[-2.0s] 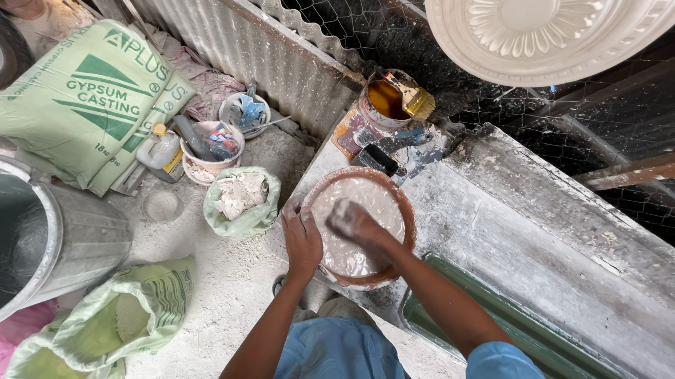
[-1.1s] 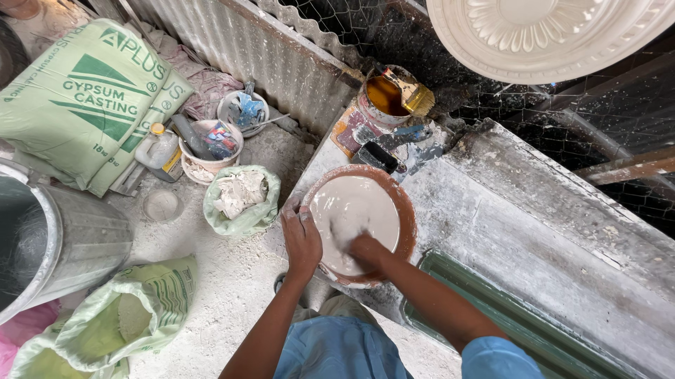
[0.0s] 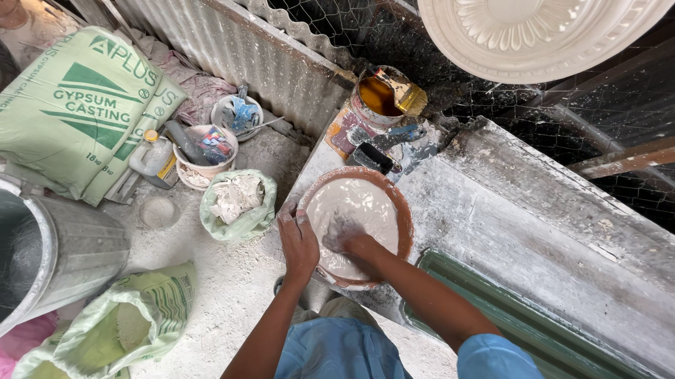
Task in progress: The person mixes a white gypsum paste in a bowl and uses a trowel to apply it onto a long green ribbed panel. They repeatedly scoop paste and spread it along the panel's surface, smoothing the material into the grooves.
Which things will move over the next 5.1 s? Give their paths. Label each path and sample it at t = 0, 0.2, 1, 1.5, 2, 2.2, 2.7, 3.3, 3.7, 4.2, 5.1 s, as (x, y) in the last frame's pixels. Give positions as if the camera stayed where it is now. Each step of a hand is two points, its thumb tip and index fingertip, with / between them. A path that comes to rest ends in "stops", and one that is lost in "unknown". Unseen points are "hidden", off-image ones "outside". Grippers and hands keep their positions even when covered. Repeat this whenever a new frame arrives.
left hand: (302, 212)/(293, 202) (302, 212)/(294, 202) (300, 212)/(293, 202) (301, 210)/(292, 201) (303, 212)/(294, 202) (302, 212)/(294, 202) (303, 213)/(295, 203) (305, 209)/(297, 199) (304, 214)/(293, 204) (301, 218)/(290, 209) (308, 232)/(298, 225)
right hand: (335, 236)/(328, 221) (332, 240)/(328, 228) (331, 235)/(334, 226) (329, 249)/(328, 237) (345, 241)/(346, 230) (334, 250)/(333, 238) (332, 235)/(332, 218) (329, 252)/(324, 232) (336, 240)/(331, 224) (331, 259)/(325, 242) (342, 262)/(330, 241)

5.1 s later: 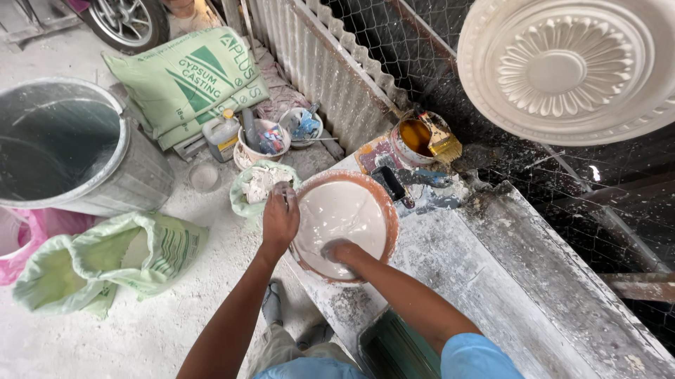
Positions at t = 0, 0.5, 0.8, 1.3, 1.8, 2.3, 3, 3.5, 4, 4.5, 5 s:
black plastic scoop: (389, 183) (389, 183) (389, 183) (388, 181) (311, 152) (293, 179) (284, 169) (286, 150) (295, 161) (292, 131) (305, 134)
left hand: (291, 192)/(287, 186) (297, 172)/(288, 162) (357, 148)/(355, 141) (379, 166)/(376, 164) (305, 140)/(309, 131) (286, 178)/(287, 162) (270, 157)/(269, 153) (283, 156)/(280, 146) (290, 163)/(287, 144) (273, 122)/(278, 115) (281, 117)/(290, 113)
right hand: (319, 260)/(319, 239) (313, 249)/(309, 222) (329, 247)/(337, 240) (321, 254)/(323, 253) (323, 237)/(329, 238) (312, 245)/(316, 250) (312, 255)/(318, 258) (308, 220)/(317, 219) (309, 245)/(310, 252) (329, 201)/(334, 194) (321, 222)/(334, 222)

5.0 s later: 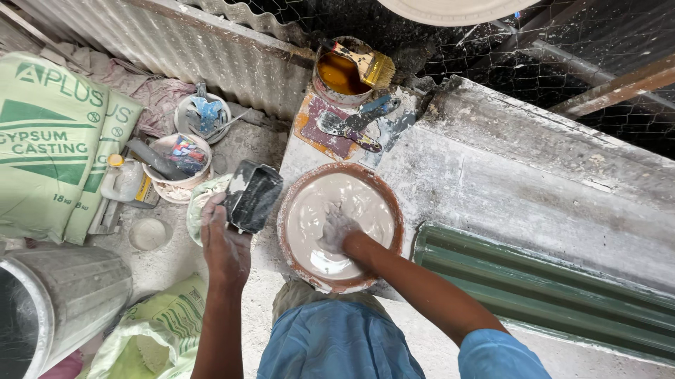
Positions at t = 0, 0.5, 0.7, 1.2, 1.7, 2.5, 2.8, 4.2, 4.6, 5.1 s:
black plastic scoop: (252, 196) (301, 201) (305, 195) (305, 198) (295, 191) (292, 188) (294, 190) (334, 211) (324, 207) (325, 208)
left hand: (220, 209)/(224, 194) (296, 221)/(280, 188) (307, 219)/(288, 187) (313, 227)/(294, 200) (304, 221)/(283, 197) (300, 217)/(277, 192) (300, 219)/(277, 194) (350, 231)/(337, 207) (330, 217)/(325, 202) (314, 214)/(305, 197)
right hand: (320, 238)/(328, 226) (321, 259)/(319, 251) (314, 247)/(306, 230) (321, 249)/(320, 232) (314, 248)/(313, 235) (306, 248)/(307, 239) (328, 216)/(335, 217) (469, 231)/(463, 226) (490, 250)/(484, 245) (499, 262)/(493, 257)

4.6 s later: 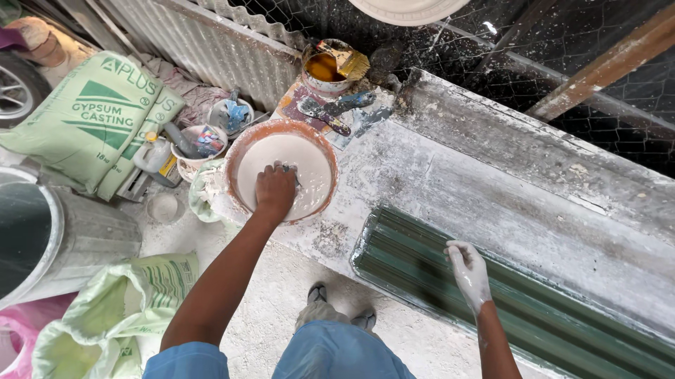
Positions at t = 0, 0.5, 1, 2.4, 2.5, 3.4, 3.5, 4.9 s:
black plastic scoop: (289, 175) (289, 176) (289, 177) (397, 190) (407, 197) (388, 205) (387, 204) (410, 209)
left hand: (293, 185)/(291, 171) (283, 184)/(280, 170) (273, 180)/(276, 164) (381, 187)/(380, 180) (391, 197)/(391, 189) (376, 206)/(375, 196) (375, 206)/(374, 195) (397, 210)/(393, 195)
right hand: (451, 248)/(448, 243) (458, 262)/(454, 257) (458, 261)/(454, 256) (545, 304)/(536, 298) (551, 310)/(543, 305) (555, 317)/(547, 311) (554, 317)/(546, 312) (545, 319)/(537, 313)

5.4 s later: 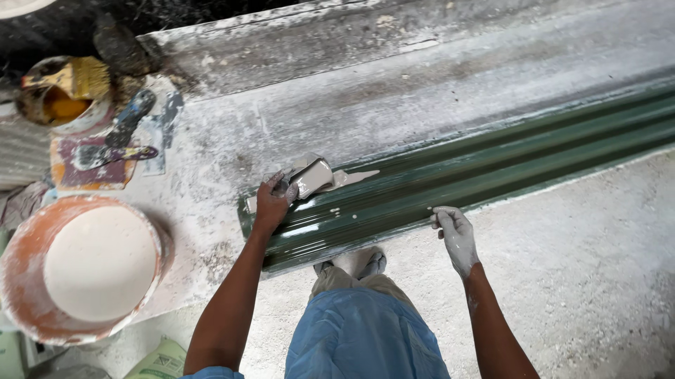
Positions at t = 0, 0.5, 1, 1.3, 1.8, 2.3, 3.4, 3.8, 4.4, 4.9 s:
black plastic scoop: (309, 179) (363, 158) (459, 130) (522, 100) (624, 46) outside outside outside outside outside
left hand: (297, 185)/(288, 171) (352, 163)/(343, 147) (448, 132)/(445, 117) (510, 103)/(509, 87) (613, 49)/(612, 36) outside outside outside outside outside
right hand: (441, 214)/(434, 212) (469, 214)/(462, 210) (555, 190)/(545, 188) (605, 167)/(593, 166) outside outside outside outside outside outside

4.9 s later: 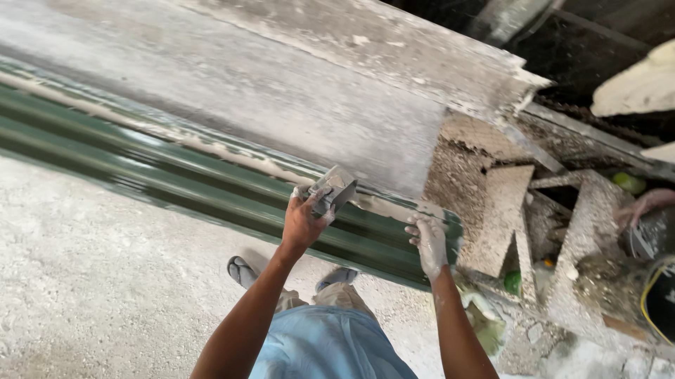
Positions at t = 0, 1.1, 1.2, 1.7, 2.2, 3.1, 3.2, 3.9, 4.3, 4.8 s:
black plastic scoop: (333, 191) outside outside outside outside outside outside outside outside outside
left hand: (329, 211)/(323, 189) (28, 152)/outside (3, 147)/outside outside outside outside outside outside outside outside
right hand: (420, 221)/(415, 217) (178, 147)/(176, 146) (147, 137)/(145, 136) (19, 95)/(26, 101) outside outside outside outside outside outside

